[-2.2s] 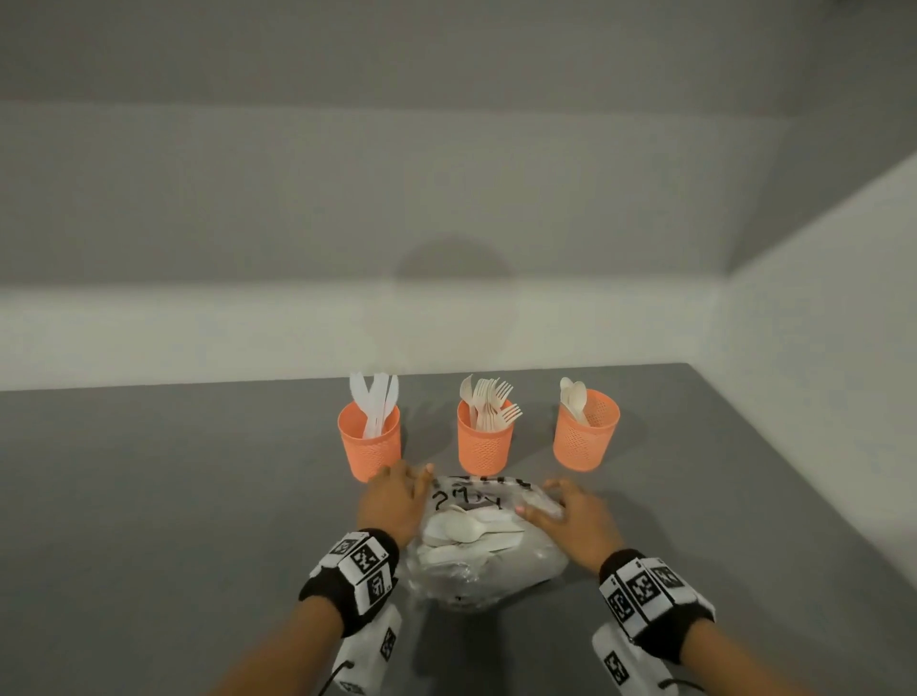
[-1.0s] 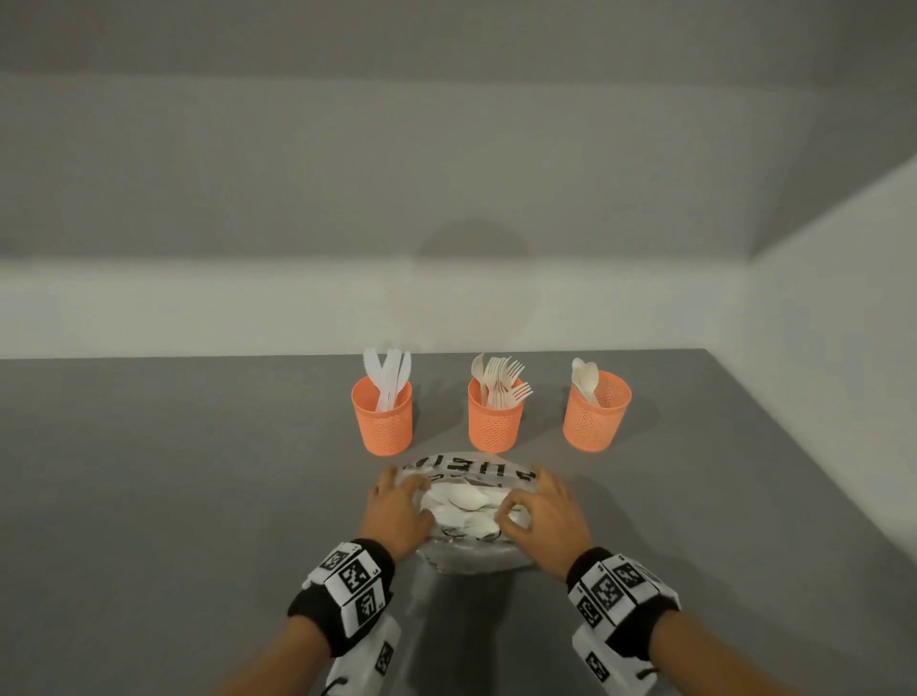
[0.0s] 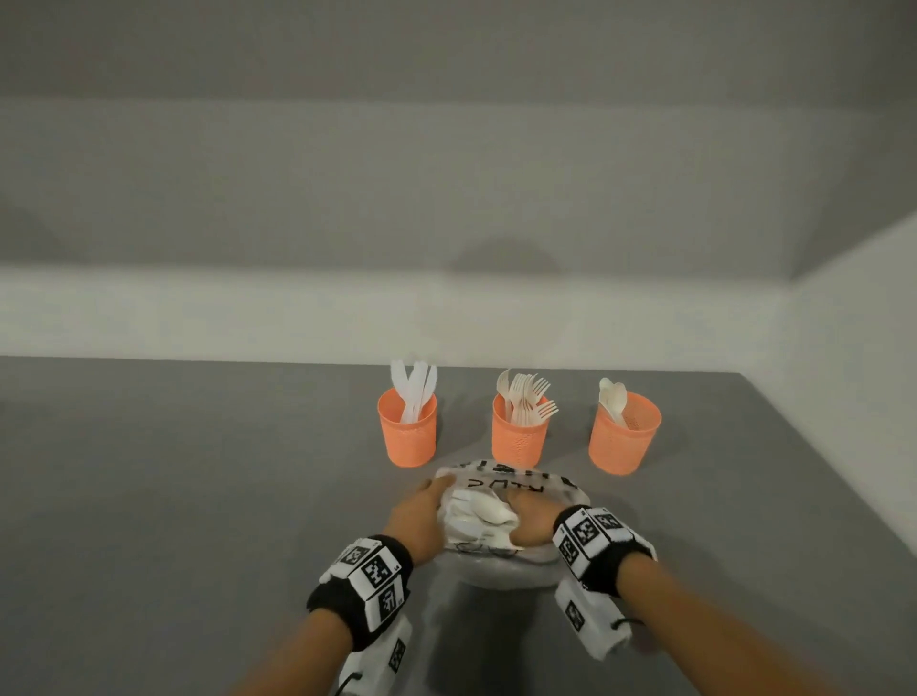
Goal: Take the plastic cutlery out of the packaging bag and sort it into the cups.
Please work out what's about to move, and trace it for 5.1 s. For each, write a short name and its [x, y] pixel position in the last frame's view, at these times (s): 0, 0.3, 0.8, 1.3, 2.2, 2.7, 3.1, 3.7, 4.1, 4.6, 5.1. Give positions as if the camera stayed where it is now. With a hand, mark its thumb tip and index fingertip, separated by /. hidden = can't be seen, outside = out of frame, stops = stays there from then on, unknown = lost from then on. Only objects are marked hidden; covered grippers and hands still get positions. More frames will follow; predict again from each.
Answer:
clear printed plastic bag: [504, 525] [497, 532] [510, 543] [509, 553] [533, 561] [695, 573] [810, 555] [803, 500] stops
bunch of white plastic cutlery: [480, 517] [477, 520] [489, 523] [487, 529] [519, 524] [681, 520] [826, 493] [808, 403] [614, 400] [507, 401] [510, 398]
left hand: [444, 523]/[452, 470] [441, 516]/[451, 471] [449, 527]/[460, 478] [434, 515]/[459, 482] [471, 530]/[483, 481] [623, 514]/[634, 475] [721, 486]/[733, 451] [680, 439]/[703, 461] [557, 409]/[603, 436] [535, 420]/[527, 411] [528, 385]/[526, 398]
right hand: [511, 534]/[499, 496] [504, 556]/[503, 504] [502, 564]/[507, 532] [496, 563]/[500, 542] [529, 568]/[524, 545] [670, 567]/[668, 541] [786, 528]/[802, 521] [748, 410]/[758, 404] [568, 420]/[577, 412] [489, 443]/[488, 410] [484, 431]/[484, 426]

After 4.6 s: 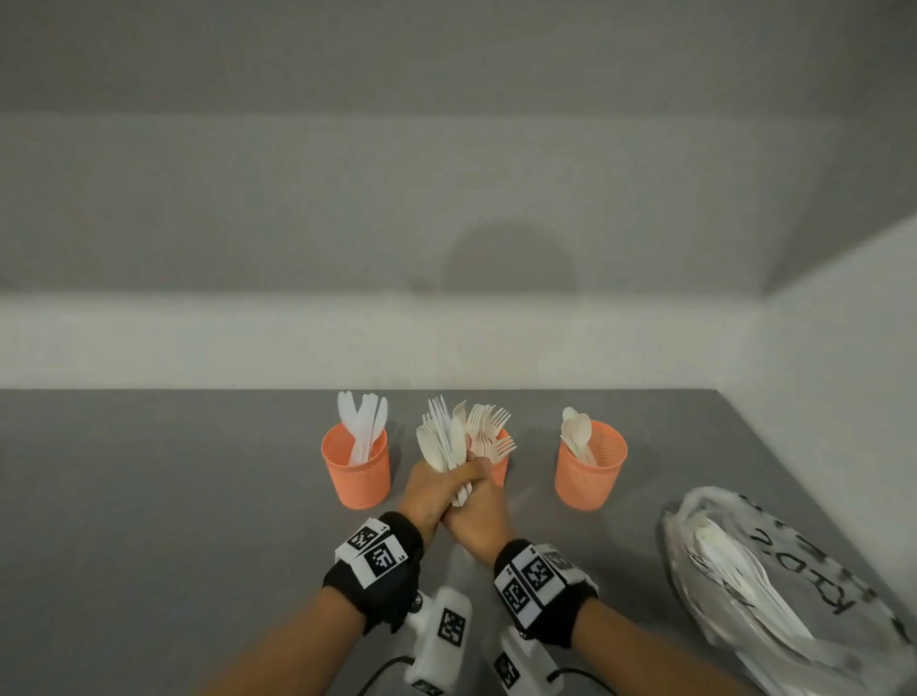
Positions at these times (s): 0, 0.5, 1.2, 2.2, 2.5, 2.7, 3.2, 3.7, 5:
bunch of white plastic cutlery: [449, 451] [452, 451] [453, 439] [479, 460] [479, 461] [480, 459] [471, 450] [484, 456] [466, 439]
white plastic knives: hidden hidden hidden hidden [459, 467] [441, 461] [429, 473] [408, 456] [316, 362]
left hand: [484, 466]/[478, 454] [475, 428]/[475, 441] [476, 419]/[471, 418] [473, 442]/[468, 445] [460, 447]/[463, 447] [441, 434]/[449, 438] [459, 442]/[459, 449] [416, 416]/[423, 427] [338, 342]/[339, 374]
right hand: [435, 493]/[435, 453] [428, 481]/[430, 473] [448, 466]/[439, 461] [452, 464]/[456, 468] [462, 453]/[454, 472] [453, 453]/[447, 466] [444, 461]/[443, 455] [465, 458]/[460, 451] [443, 439]/[447, 446]

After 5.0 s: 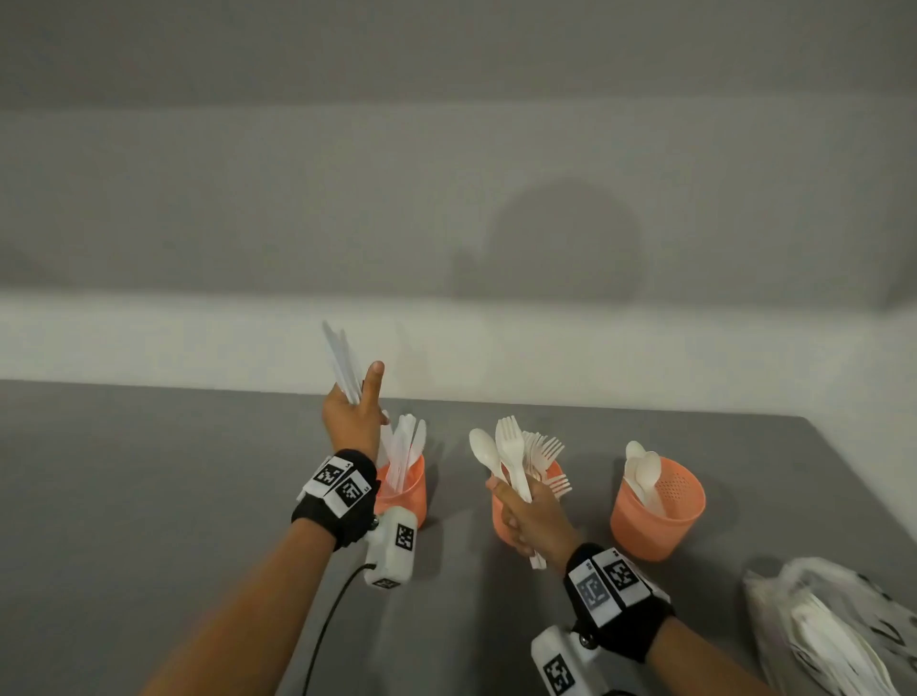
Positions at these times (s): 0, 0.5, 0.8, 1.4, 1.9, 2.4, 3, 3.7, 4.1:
bunch of white plastic cutlery: [514, 478] [510, 483] [504, 469] [517, 507] [540, 503] [531, 474] [529, 494] [539, 492] [586, 486]
white plastic knives: [351, 380] [384, 439] [377, 452] stops
white plastic forks: hidden hidden hidden hidden hidden [476, 505] [487, 504] [496, 502] [536, 483]
left hand: [375, 362]/[375, 398] [398, 421]/[383, 412] [431, 410]/[424, 404] [534, 465]/[547, 478] [517, 471]/[535, 497] [492, 459]/[501, 472] [529, 473]/[525, 481] [536, 450]/[535, 469] [567, 445]/[569, 448]
right hand: [488, 477]/[493, 484] [498, 486]/[494, 495] [494, 485]/[492, 473] [504, 529]/[499, 505] [533, 504]/[520, 513] [527, 501]/[530, 465] [532, 482]/[510, 514] [534, 496]/[511, 500] [589, 476]/[556, 501]

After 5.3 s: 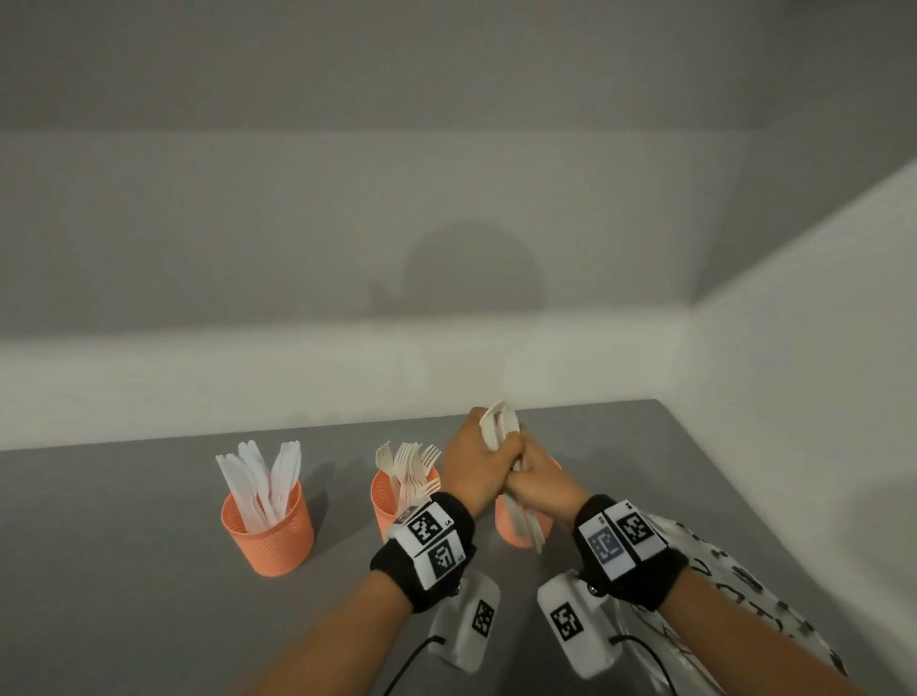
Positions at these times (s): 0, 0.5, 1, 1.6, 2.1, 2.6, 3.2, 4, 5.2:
clear printed plastic bag: [738, 596] [738, 596] [738, 596] [738, 596] [679, 634] [695, 642] [688, 639] [682, 647] [684, 664]
bunch of white plastic cutlery: [510, 462] [557, 423] [524, 458] [518, 469] stops
white plastic forks: [491, 445] [391, 417] [413, 469] [412, 480] stops
second bunch of white plastic cutlery: hidden hidden hidden hidden hidden [661, 599] [649, 590] [642, 601] [648, 604]
left hand: [523, 432]/[507, 421] [388, 376]/[401, 382] [402, 467]/[407, 429] [439, 455]/[411, 409] [595, 522]/[609, 510] [627, 597]/[642, 544] [614, 595]/[631, 550] [603, 605]/[617, 560] [606, 602]/[607, 558]
right hand: [494, 474]/[484, 443] [539, 422]/[546, 410] [517, 449]/[524, 421] [507, 435]/[522, 417] [676, 558]/[686, 585] [691, 669]/[697, 614] [656, 621]/[654, 587] [645, 644]/[671, 636] [644, 644]/[650, 621]

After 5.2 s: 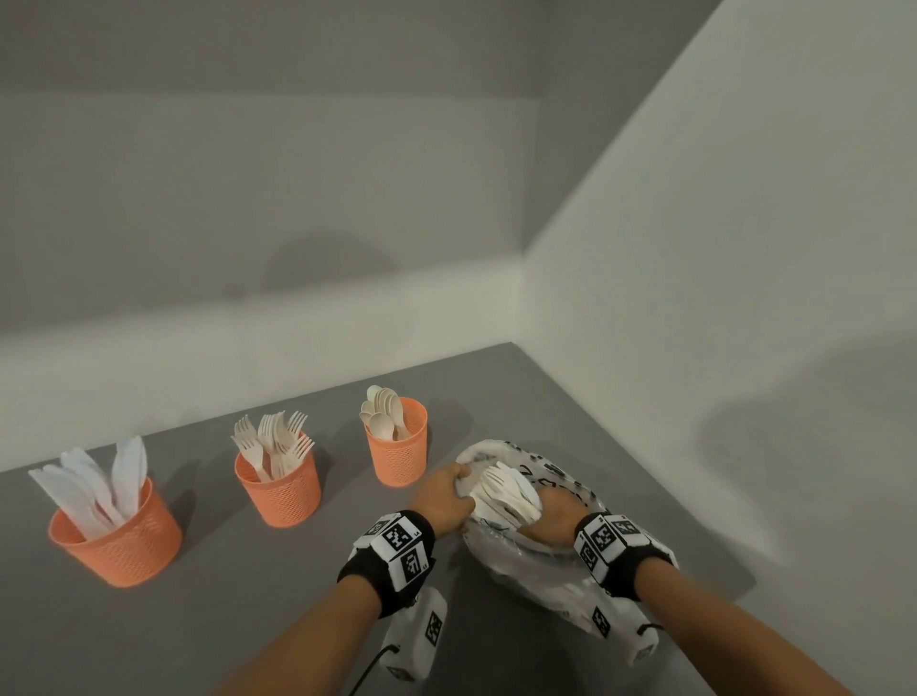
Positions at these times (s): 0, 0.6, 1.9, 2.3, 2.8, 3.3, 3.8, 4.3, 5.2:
clear printed plastic bag: [537, 534] [542, 531] [531, 482] stops
second bunch of white plastic cutlery: [506, 497] [524, 473] [206, 475] [223, 488] [231, 490] [264, 478] [266, 467] [283, 467] [276, 466]
second set of white plastic knives: hidden hidden hidden hidden hidden hidden [227, 459] [164, 481] [190, 490]
left hand: [467, 501]/[468, 469] [478, 490]/[476, 461] [252, 472]/[247, 466] [244, 456]/[261, 460] [253, 447]/[256, 459] [206, 425]/[206, 415] [193, 423]/[192, 427] [158, 401]/[180, 412] [193, 425]/[202, 440]
right hand: [504, 527]/[510, 510] [522, 508]/[521, 504] [215, 530]/[214, 493] [207, 522]/[194, 520] [202, 533]/[201, 524] [234, 503]/[238, 500] [234, 456]/[236, 481] [244, 460]/[251, 480] [238, 461]/[246, 471]

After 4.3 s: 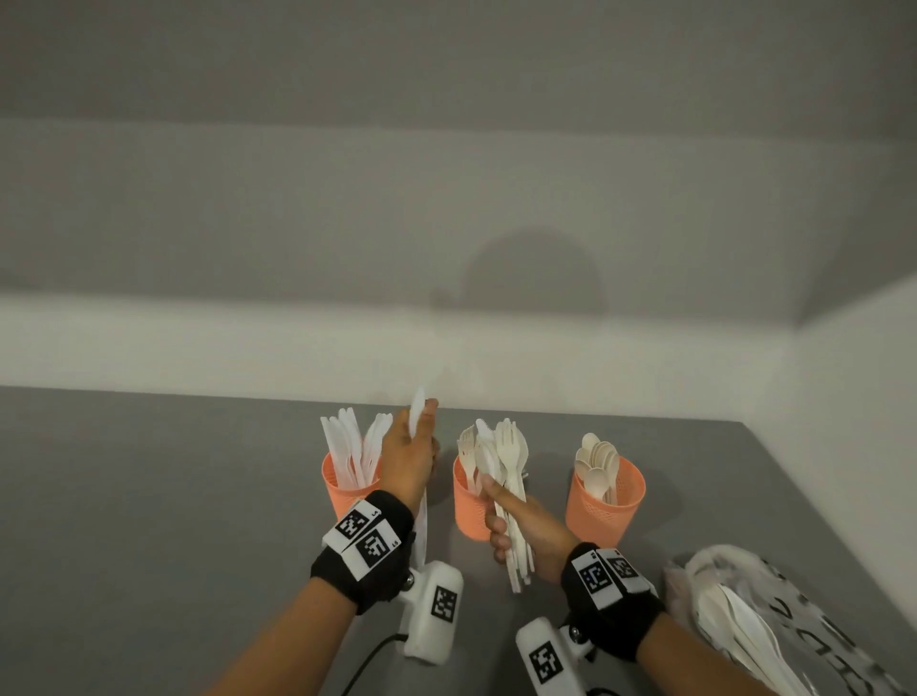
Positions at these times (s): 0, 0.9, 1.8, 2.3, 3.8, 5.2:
second bunch of white plastic cutlery: [509, 495] [501, 491] [508, 489] [487, 504] [489, 472] [501, 471]
second set of white plastic knives: [418, 471] [433, 485] [427, 460] [441, 497] [343, 394] [360, 445]
left hand: [430, 400]/[441, 414] [446, 428]/[451, 445] [423, 413]/[428, 428] [489, 445]/[493, 479] [350, 363]/[361, 392] [459, 422]/[470, 429]
right hand: [478, 475]/[477, 495] [474, 475]/[472, 483] [479, 484]/[479, 499] [450, 499]/[480, 525] [462, 466]/[457, 466] [478, 457]/[475, 467]

